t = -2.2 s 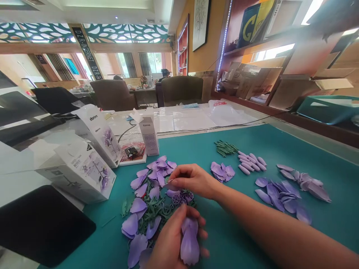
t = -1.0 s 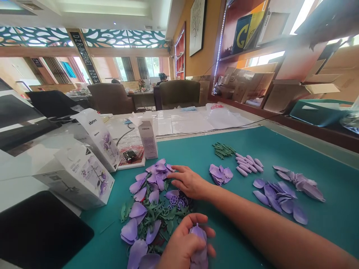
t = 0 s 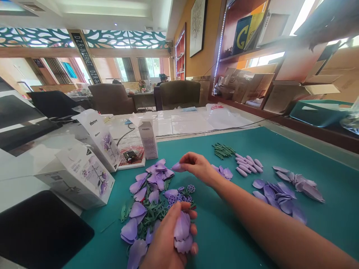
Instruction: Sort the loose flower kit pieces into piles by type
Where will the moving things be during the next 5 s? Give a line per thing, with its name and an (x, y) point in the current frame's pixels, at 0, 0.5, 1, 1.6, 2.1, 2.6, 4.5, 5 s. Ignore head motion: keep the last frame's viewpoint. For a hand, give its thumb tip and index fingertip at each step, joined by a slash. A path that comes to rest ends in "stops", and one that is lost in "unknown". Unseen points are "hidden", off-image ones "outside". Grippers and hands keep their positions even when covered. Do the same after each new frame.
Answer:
stack of purple frilled petals: (182, 232) (174, 222) (183, 236) (184, 236) (177, 229) (170, 223) hidden hidden
purple petal: (177, 167) (169, 208) hidden hidden hidden hidden hidden hidden
purple petal: hidden hidden hidden (161, 180) (162, 177) (161, 202) hidden hidden
left hand: (179, 202)/(187, 204) (160, 196)/(173, 191) (187, 209)/(185, 204) (186, 209)/(186, 206) (169, 198)/(179, 201) (154, 196)/(168, 198) unknown
right hand: (179, 167)/(180, 164) (172, 207)/(168, 205) (171, 180)/(164, 179) (162, 190)/(161, 187) (163, 177)/(167, 177) (168, 210)/(174, 206) outside/(341, 104) (358, 74)/(345, 107)

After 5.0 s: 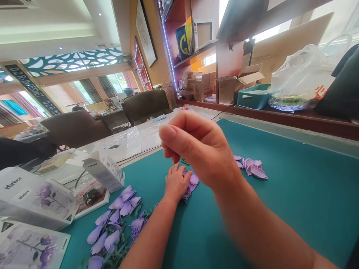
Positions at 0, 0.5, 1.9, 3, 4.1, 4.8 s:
stack of purple frilled petals: hidden (191, 182) (184, 185) stops
second stack of purple frilled petals: hidden hidden hidden (126, 231) hidden outside
right hand: (153, 128)/(170, 149) (141, 136)/(161, 157) (133, 243)/(132, 236) (123, 233)/(127, 233) outside/(114, 243) (126, 216)/(128, 217)

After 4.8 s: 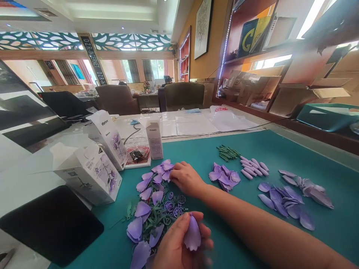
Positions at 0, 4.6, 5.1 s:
right hand: (171, 179)/(171, 181) (180, 180)/(174, 183) (179, 169)/(177, 171)

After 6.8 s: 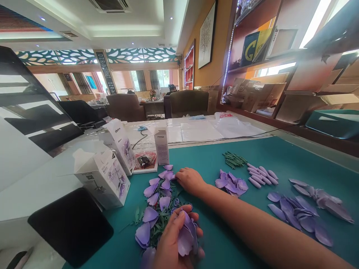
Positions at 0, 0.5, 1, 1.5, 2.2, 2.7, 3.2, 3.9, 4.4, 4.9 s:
second stack of purple frilled petals: (187, 235) (184, 233) (184, 234) (183, 234) (177, 228) (175, 231) (185, 231) (233, 180) (236, 181) (232, 180)
purple petal: (171, 176) (180, 185) (181, 184) (182, 183) (182, 184) (177, 218) hidden hidden hidden hidden
left hand: (184, 209)/(186, 206) (184, 210)/(186, 206) (184, 208)/(185, 206) (184, 209)/(186, 207) (169, 203)/(178, 199) (171, 204)/(180, 201) (198, 214)/(186, 201) (242, 165)/(238, 161) (246, 170)/(248, 172) unknown
right hand: (178, 178)/(178, 182) (183, 191)/(185, 189) (182, 190)/(185, 187) (185, 187)/(183, 186) (182, 195)/(182, 190) (184, 223)/(173, 218) (224, 154)/(221, 155) (334, 115)/(295, 123) (346, 113)/(311, 121) (352, 113)/(309, 121)

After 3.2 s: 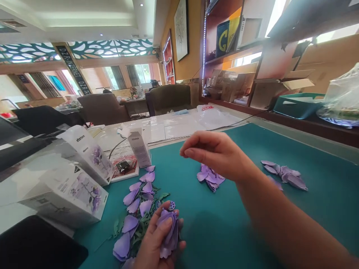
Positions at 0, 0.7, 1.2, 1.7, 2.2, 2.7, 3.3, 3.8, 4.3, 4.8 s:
second stack of purple frilled petals: (168, 232) (213, 172) (216, 173) (213, 172) (209, 172) (212, 176) stops
purple petal: (150, 169) (150, 169) (150, 169) (150, 169) (150, 169) (150, 169) (150, 169) (150, 174) (152, 188) (152, 185)
left hand: (174, 216)/(165, 204) (217, 158)/(213, 154) (222, 162)/(224, 163) unknown
right hand: (184, 155)/(183, 156) (264, 107)/(238, 117) (272, 105)/(248, 115) (276, 104)/(248, 114) (271, 108)/(248, 118) (193, 144)/(189, 146) (153, 168)/(153, 167) (149, 175)/(153, 172) (153, 195)/(153, 190) (152, 183)/(154, 188)

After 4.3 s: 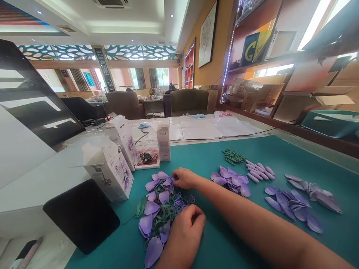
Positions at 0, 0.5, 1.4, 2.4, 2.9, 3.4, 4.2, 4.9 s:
purple petal: (173, 179) (175, 176) (178, 204) (198, 226) (188, 217) (187, 220) (190, 231) (183, 220)
purple petal: hidden hidden hidden (173, 187) (178, 177) (187, 207) (192, 219) (182, 208)
purple petal: hidden hidden hidden hidden hidden (169, 181) (172, 180) (182, 187)
left hand: (203, 218)/(205, 224) (205, 214)/(207, 217) (175, 189)/(179, 184) (204, 209)/(209, 214) (180, 193)/(193, 198) (185, 196)/(192, 196) (193, 202)/(193, 195) (171, 189)/(184, 189)
right hand: (174, 185)/(173, 182) (175, 174)/(177, 179) (178, 185)/(179, 186) (176, 186)/(170, 188) (184, 178)/(180, 179) (180, 179)/(172, 180) (178, 181)/(172, 180) (184, 184)/(178, 181)

